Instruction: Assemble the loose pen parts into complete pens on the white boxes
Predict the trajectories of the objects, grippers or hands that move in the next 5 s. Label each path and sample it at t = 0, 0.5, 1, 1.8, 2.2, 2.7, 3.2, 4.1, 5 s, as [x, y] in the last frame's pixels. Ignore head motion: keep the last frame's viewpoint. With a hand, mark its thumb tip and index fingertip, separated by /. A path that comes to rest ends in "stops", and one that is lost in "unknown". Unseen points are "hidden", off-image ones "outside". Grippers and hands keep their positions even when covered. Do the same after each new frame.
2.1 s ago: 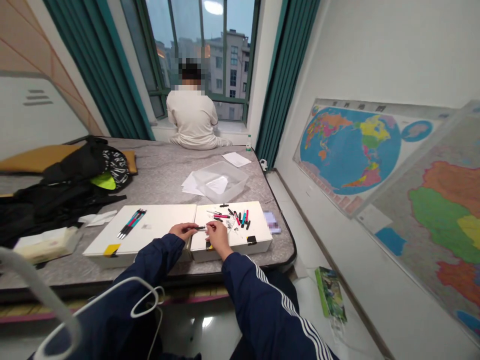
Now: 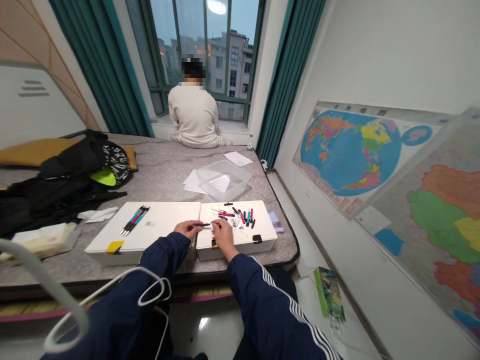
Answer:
black pen grip section: [205, 224] [205, 224] [205, 224] [203, 228] [199, 221] [197, 217] [199, 217] [200, 218] [201, 222]
left hand: [201, 228]/[202, 224] [201, 227]/[202, 224] [202, 228]/[202, 224] [201, 230]/[202, 226] [198, 224]/[199, 221] [195, 220]/[198, 217] [197, 221]/[199, 219] stops
right hand: [214, 224]/[211, 223] [214, 225]/[211, 224] [215, 224]/[211, 224] [210, 227]/[209, 227] [212, 225]/[210, 226] [227, 217]/[227, 219] stops

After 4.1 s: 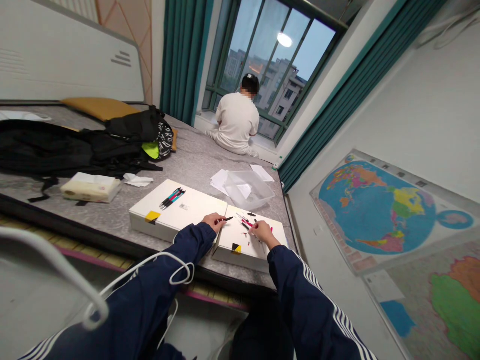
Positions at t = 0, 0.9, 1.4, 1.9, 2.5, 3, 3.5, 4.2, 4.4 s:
right hand: [251, 231]/[253, 231] [255, 230]/[255, 230] [244, 227]/[243, 227] [239, 225]/[238, 223] [259, 224]/[257, 224] [244, 222]/[243, 221] [241, 219]/[240, 217] [244, 219]/[242, 220] [253, 219]/[251, 217]

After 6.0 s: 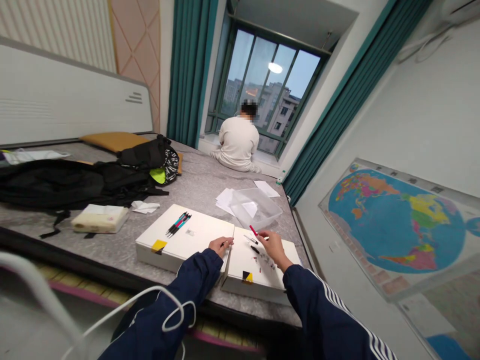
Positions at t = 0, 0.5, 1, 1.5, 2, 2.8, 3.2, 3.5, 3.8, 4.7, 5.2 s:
red pen barrel: [254, 232] [238, 235] [239, 235] [240, 237] [241, 242] [245, 247] [242, 246] [241, 246] [243, 246] stops
left hand: [230, 240]/[233, 242] [232, 243]/[234, 238] [234, 244]/[232, 240] [235, 246]/[235, 242] [236, 249]/[235, 245] stops
right hand: [258, 237]/[257, 237] [237, 241]/[237, 242] [238, 240]/[238, 240] [237, 242]/[237, 243] [250, 238]/[247, 240] [246, 246]/[246, 245] [253, 242]/[253, 239] [261, 252]/[258, 250] [255, 247]/[253, 244] [254, 242]/[251, 241] [250, 237]/[247, 234]

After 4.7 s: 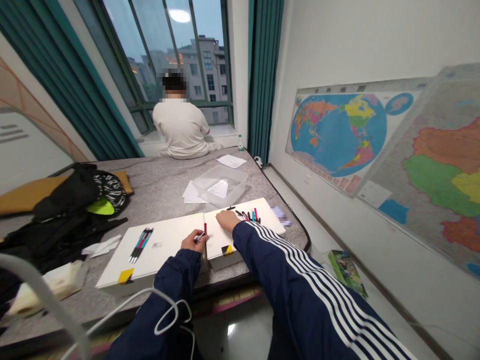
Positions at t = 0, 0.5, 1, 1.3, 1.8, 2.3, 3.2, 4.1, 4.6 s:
black pen grip section: [200, 236] [199, 237] [200, 237] [200, 235] [197, 236] [190, 231] [199, 233] hidden hidden
left hand: [207, 236]/[204, 236] [206, 236]/[204, 235] [206, 237]/[205, 235] [205, 236]/[204, 234] [202, 233]/[203, 234] [190, 232]/[191, 234] [203, 236]/[202, 233] [206, 241]/[205, 225] [205, 241]/[205, 226]
right hand: [221, 218]/[220, 219] [211, 218]/[208, 216] [207, 222]/[204, 222] [205, 227]/[202, 224] [209, 228]/[209, 226] [209, 231]/[208, 229] [208, 234]/[207, 232] [204, 237]/[206, 238] [205, 235]/[208, 237]

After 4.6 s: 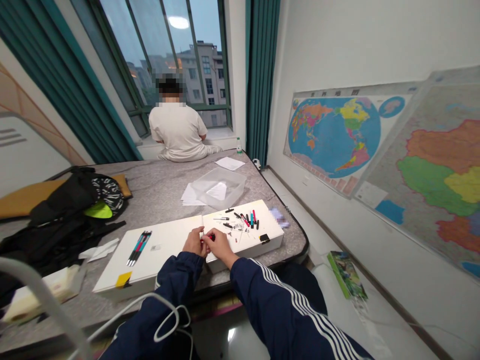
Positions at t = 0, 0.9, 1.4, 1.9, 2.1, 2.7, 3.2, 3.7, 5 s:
right hand: [204, 237]/[207, 238] [205, 238]/[206, 241] [204, 239]/[205, 236] [209, 230]/[212, 236] [212, 226]/[214, 230] [215, 225]/[216, 228] stops

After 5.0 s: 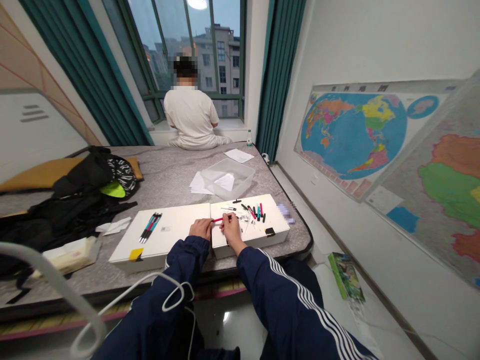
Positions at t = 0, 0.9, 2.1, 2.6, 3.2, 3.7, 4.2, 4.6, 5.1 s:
right hand: [225, 214]/[224, 219] [221, 216]/[222, 217] [224, 215]/[226, 217] [222, 215]/[229, 208] [241, 231]/[242, 230] [240, 222]/[240, 224] [237, 216]/[237, 216] [234, 212]/[233, 209] [233, 213]/[232, 213]

